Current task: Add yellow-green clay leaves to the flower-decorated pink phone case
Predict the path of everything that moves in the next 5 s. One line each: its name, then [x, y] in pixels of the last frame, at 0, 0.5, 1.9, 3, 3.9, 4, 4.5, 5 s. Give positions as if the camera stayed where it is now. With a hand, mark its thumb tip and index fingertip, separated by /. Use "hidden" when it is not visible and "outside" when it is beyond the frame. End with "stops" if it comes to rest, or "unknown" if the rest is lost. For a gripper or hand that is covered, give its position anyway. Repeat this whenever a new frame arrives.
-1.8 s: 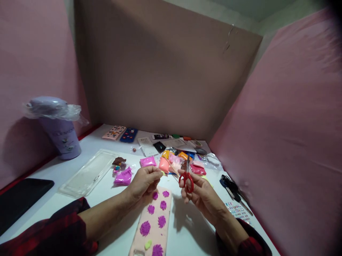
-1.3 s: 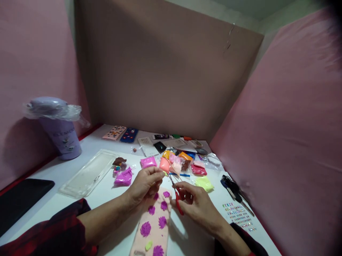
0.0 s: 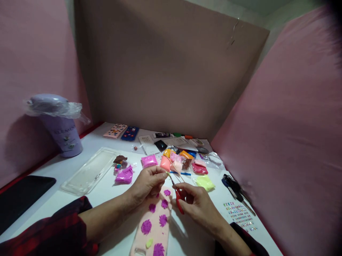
red-handled scissors: [176, 189] [176, 189] [184, 182] [188, 180] [185, 185] stops
yellow-green clay leaf: [167, 173] [168, 173] [170, 177] [173, 186] [176, 192] stops
left hand: [170, 173]/[163, 176] [170, 173]/[164, 176] [171, 177]/[165, 180] [176, 186]/[171, 187] [179, 193]/[173, 193] [178, 194]/[174, 193] [179, 193]/[175, 192] [178, 190]/[174, 190]
right hand: [175, 198]/[172, 192] [177, 199]/[172, 192] [183, 187]/[181, 182] [183, 183]/[185, 177] [180, 190]/[181, 181] stops

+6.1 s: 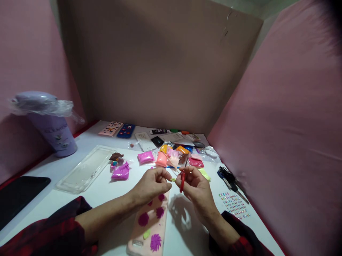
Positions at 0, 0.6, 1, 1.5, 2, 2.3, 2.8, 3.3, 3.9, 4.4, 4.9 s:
red-handled scissors: [182, 175] [182, 176] [181, 176] [181, 176] [175, 182] [172, 185] stops
yellow-green clay leaf: [173, 180] [173, 181] [173, 181] [173, 182] [165, 170] [164, 167] stops
left hand: [173, 185]/[171, 181] [174, 183]/[169, 185] [173, 182]/[169, 183] [175, 181]/[169, 184] [170, 170]/[163, 175] [168, 169]/[164, 174] [167, 169]/[165, 175] [167, 170]/[165, 175] [164, 168]/[164, 174] stops
right hand: [176, 178]/[180, 171] [175, 179]/[180, 172] [174, 180]/[178, 172] [174, 179]/[178, 172] [172, 189]/[173, 181] [172, 195]/[171, 190] stops

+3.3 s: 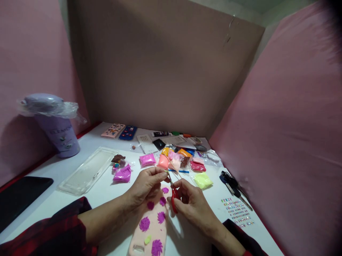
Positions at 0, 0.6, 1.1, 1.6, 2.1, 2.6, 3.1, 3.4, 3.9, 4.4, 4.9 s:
red-handled scissors: [173, 188] [173, 188] [173, 188] [174, 187] [176, 185] [186, 181] [195, 184] [199, 184] stops
yellow-green clay leaf: [166, 171] [166, 171] [165, 170] [166, 170] [167, 173] [167, 174] [169, 175] [172, 181] [173, 184] stops
left hand: [169, 173]/[167, 178] [166, 172]/[166, 177] [168, 172]/[166, 176] [168, 172]/[165, 176] [169, 173]/[163, 177] [168, 172]/[163, 179] [169, 175]/[164, 180] [172, 180]/[167, 185] [173, 181]/[169, 188] [174, 181]/[169, 186] [174, 180]/[170, 189]
right hand: [175, 199]/[172, 194] [174, 198]/[172, 194] [175, 198]/[172, 194] [175, 198]/[172, 194] [177, 195]/[174, 190] [192, 187]/[185, 185] [199, 182]/[195, 182] [176, 185]/[173, 186] [175, 186]/[176, 193] stops

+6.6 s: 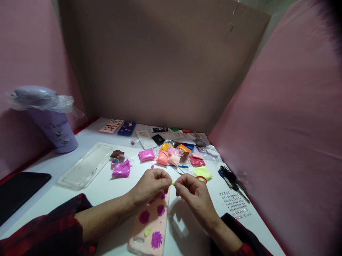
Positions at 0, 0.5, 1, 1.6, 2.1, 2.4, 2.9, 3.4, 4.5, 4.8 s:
yellow-green clay leaf: [173, 183] [173, 183] [173, 183] [174, 182] [173, 182] [172, 182] [173, 183] [171, 177] [159, 181] [159, 180]
left hand: [174, 181]/[170, 185] [174, 178]/[169, 185] [174, 180]/[169, 185] [175, 179]/[170, 183] [173, 183]/[170, 185] [173, 184]/[169, 186] [172, 181]/[169, 184] [167, 166]/[163, 171] [159, 168]/[159, 172] [158, 168]/[159, 171]
right hand: [175, 183]/[176, 189] [175, 183]/[178, 189] [175, 182]/[176, 189] [175, 181]/[176, 188] [174, 182]/[175, 187] [174, 183]/[174, 189] [175, 182]/[176, 188] [175, 175]/[175, 180] [165, 178]/[164, 182] [165, 179]/[164, 182]

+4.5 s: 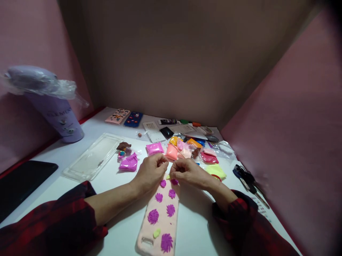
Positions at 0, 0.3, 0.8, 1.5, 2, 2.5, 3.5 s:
left hand: [168, 164]/[168, 168] [168, 164]/[168, 167] [167, 164]/[168, 167] [165, 169]/[167, 168] [168, 175]/[169, 173] [165, 174]/[168, 174] [161, 170]/[162, 172]
right hand: [175, 175]/[173, 180] [175, 176]/[174, 179] [175, 175]/[173, 179] [174, 176]/[172, 178] [175, 175]/[173, 177] [178, 176]/[174, 177] [194, 169]/[194, 170]

